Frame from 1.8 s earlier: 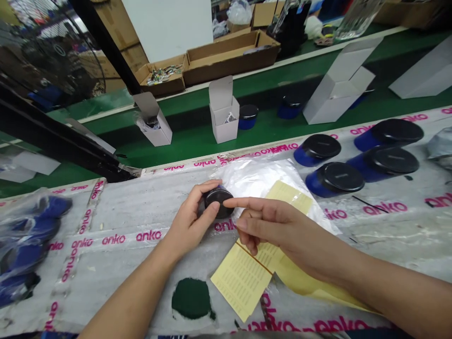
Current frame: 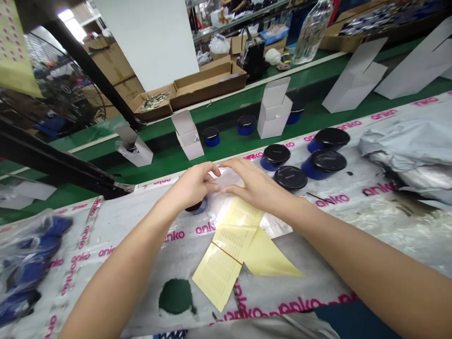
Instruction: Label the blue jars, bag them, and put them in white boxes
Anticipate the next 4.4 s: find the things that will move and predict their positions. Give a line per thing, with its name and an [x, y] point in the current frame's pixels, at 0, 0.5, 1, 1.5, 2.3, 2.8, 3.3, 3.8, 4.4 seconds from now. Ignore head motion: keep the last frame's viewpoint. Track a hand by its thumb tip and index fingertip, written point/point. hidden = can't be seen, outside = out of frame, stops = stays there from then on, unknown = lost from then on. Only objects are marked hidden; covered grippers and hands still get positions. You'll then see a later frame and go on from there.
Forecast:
blue jar with black lid: [196, 205] [196, 205] [196, 205] [196, 205] [196, 205] [196, 205] [187, 202] [181, 196] [151, 145]
small clear plastic bag: [225, 179] [238, 149] [216, 191] [208, 248] [194, 224] [194, 205] [185, 204] [179, 196] [146, 144]
left hand: [219, 188]/[221, 179] [219, 191]/[220, 186] [222, 176]/[214, 180] [209, 230]/[190, 241] [183, 208]/[182, 217] [177, 211]/[186, 199] [185, 204]/[168, 179] [163, 198]/[171, 181] [152, 184]/[155, 182]
right hand: [225, 184]/[218, 173] [250, 145]/[261, 149] [221, 191]/[227, 171] [209, 216]/[207, 226] [202, 203]/[203, 207] [210, 196]/[200, 193] [176, 184]/[189, 188] [186, 182]/[180, 180] [151, 157]/[150, 147]

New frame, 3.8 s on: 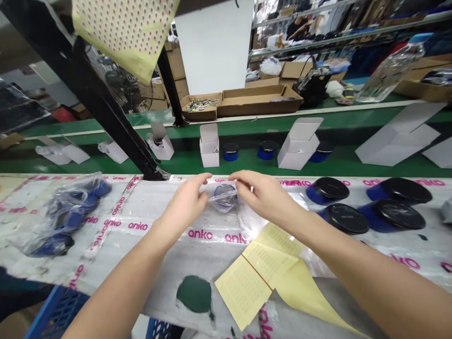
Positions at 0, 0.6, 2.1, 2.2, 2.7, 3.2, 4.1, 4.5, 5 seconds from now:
blue jar with black lid: [225, 197] [208, 141] [196, 152] stops
blue jar with black lid: [230, 152] hidden [224, 185] [228, 206] [239, 214] [239, 214] [239, 214] [236, 217] [238, 220]
small clear plastic bag: [223, 196] [204, 139] [196, 150] stops
left hand: [205, 193]/[215, 179] [195, 176]/[196, 175] [219, 201]/[214, 175] [230, 220]/[225, 175] [257, 245]/[265, 204] [269, 251]/[283, 238] [274, 254]/[283, 245] [240, 233]/[241, 203] [243, 232]/[246, 209]
right hand: [234, 185]/[226, 181] [204, 151]/[203, 142] [228, 193]/[209, 174] [236, 211]/[211, 195] [291, 261]/[285, 248] [291, 262]/[282, 260] [311, 244]/[311, 241] [266, 229]/[252, 222] [255, 233]/[242, 229]

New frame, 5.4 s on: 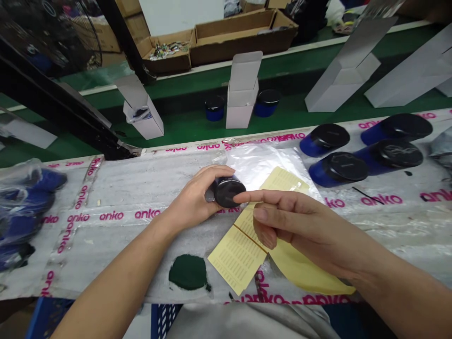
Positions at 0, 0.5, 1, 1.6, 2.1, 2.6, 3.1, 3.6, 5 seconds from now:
blue jar with black lid: [227, 191] [227, 192] [228, 192] [222, 186] [201, 167] stops
small clear plastic bag: hidden hidden hidden hidden [246, 167] [250, 181] [257, 183] [257, 195] [206, 224]
left hand: [233, 203]/[236, 176] [233, 203]/[237, 176] [232, 202]/[238, 176] [226, 198]/[225, 167] [230, 193]/[236, 161] [251, 191]/[243, 159] [249, 189]/[249, 188] [233, 173]/[242, 177] [185, 224]/[182, 217]
right hand: [250, 207]/[232, 201] [248, 205]/[232, 195] [244, 231]/[232, 195] [244, 156]/[238, 156] [253, 166]/[259, 170] [263, 186]/[254, 164] [265, 179]/[248, 156] [265, 165]/[260, 163] [214, 190]/[222, 187]

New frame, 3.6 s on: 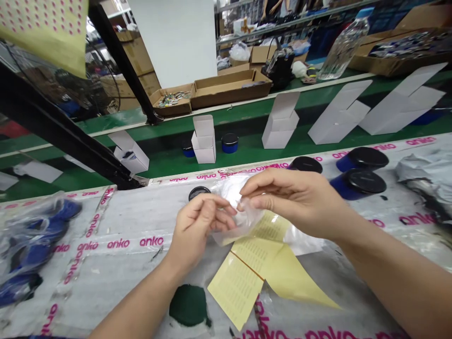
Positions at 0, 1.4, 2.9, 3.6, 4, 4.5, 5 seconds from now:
blue jar with black lid: [199, 194] [199, 194] [189, 196] [167, 145] [168, 150] [164, 153] [164, 153]
blue jar with black lid: [189, 148] [189, 148] [189, 148] [189, 148] [189, 148] [153, 151] [200, 199]
blue jar with black lid: [230, 143] [230, 143] [230, 143] [230, 143] [230, 143] [196, 146] [223, 197]
small clear plastic bag: [238, 222] [199, 249] [187, 196] [161, 142] [165, 148] [163, 152] [163, 152]
left hand: [221, 205]/[230, 207] [185, 247]/[183, 242] [181, 190]/[181, 192] [175, 189]/[176, 183] [162, 171]/[156, 162] [165, 159]/[149, 144] [205, 208]/[201, 179]
right hand: [243, 199]/[240, 197] [209, 218]/[217, 215] [188, 186]/[195, 171] [169, 145]/[168, 131] [168, 158]/[169, 151] [192, 150]/[192, 142] [230, 212]/[210, 185]

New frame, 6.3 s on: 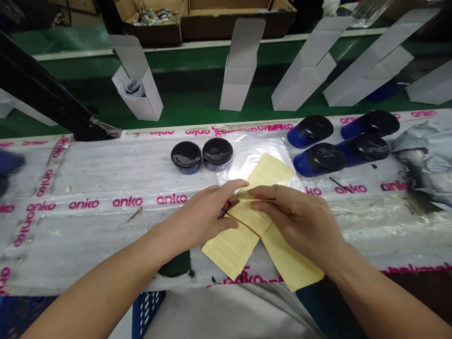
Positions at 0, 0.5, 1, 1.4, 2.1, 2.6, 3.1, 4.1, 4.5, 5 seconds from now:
blue jar with black lid: [186, 157] [186, 157] [186, 157] [186, 157] [186, 157] [186, 158] [182, 176] [189, 183] stops
left hand: [234, 222]/[249, 185] [244, 199]/[247, 203] [243, 195]/[237, 211] [242, 194]/[234, 213] [237, 200]/[234, 195] [203, 173]/[183, 142] [197, 194]/[179, 151] [192, 197]/[193, 165] [193, 196]/[192, 167] [194, 196]/[192, 169]
right hand: [260, 197]/[247, 196] [255, 201]/[246, 197] [256, 205]/[248, 206] [254, 204]/[248, 208] [281, 174]/[285, 177] [225, 160]/[221, 152] [239, 171]/[219, 172] [203, 199]/[194, 191] stops

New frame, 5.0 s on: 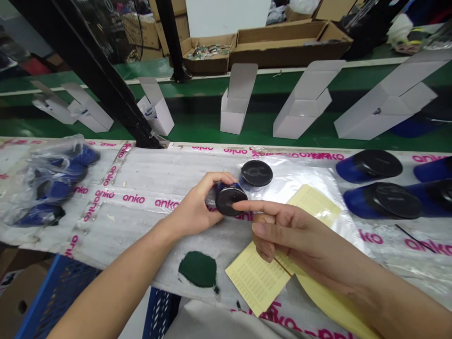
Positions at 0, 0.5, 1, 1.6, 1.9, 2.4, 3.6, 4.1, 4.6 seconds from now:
blue jar with black lid: [229, 199] [229, 199] [228, 199] [231, 197] [224, 194] [215, 184] [219, 178] stops
bundle of yellow label sheets: [278, 259] [278, 259] [278, 259] [278, 259] [278, 259] [285, 247] [276, 257] [274, 257] [273, 254]
left hand: [230, 211]/[234, 186] [230, 211]/[233, 185] [227, 212]/[243, 184] [234, 201]/[241, 183] [234, 191]/[233, 179] [221, 170]/[218, 165] [285, 225]/[277, 201] [282, 239]/[290, 225] [280, 236]/[280, 244]
right hand: [246, 218]/[229, 204] [245, 217]/[230, 201] [245, 223]/[232, 203] [247, 230]/[230, 201] [289, 203]/[272, 170] [319, 220]/[331, 226] [304, 245]/[283, 241] [304, 234]/[283, 228] [293, 238]/[283, 231]

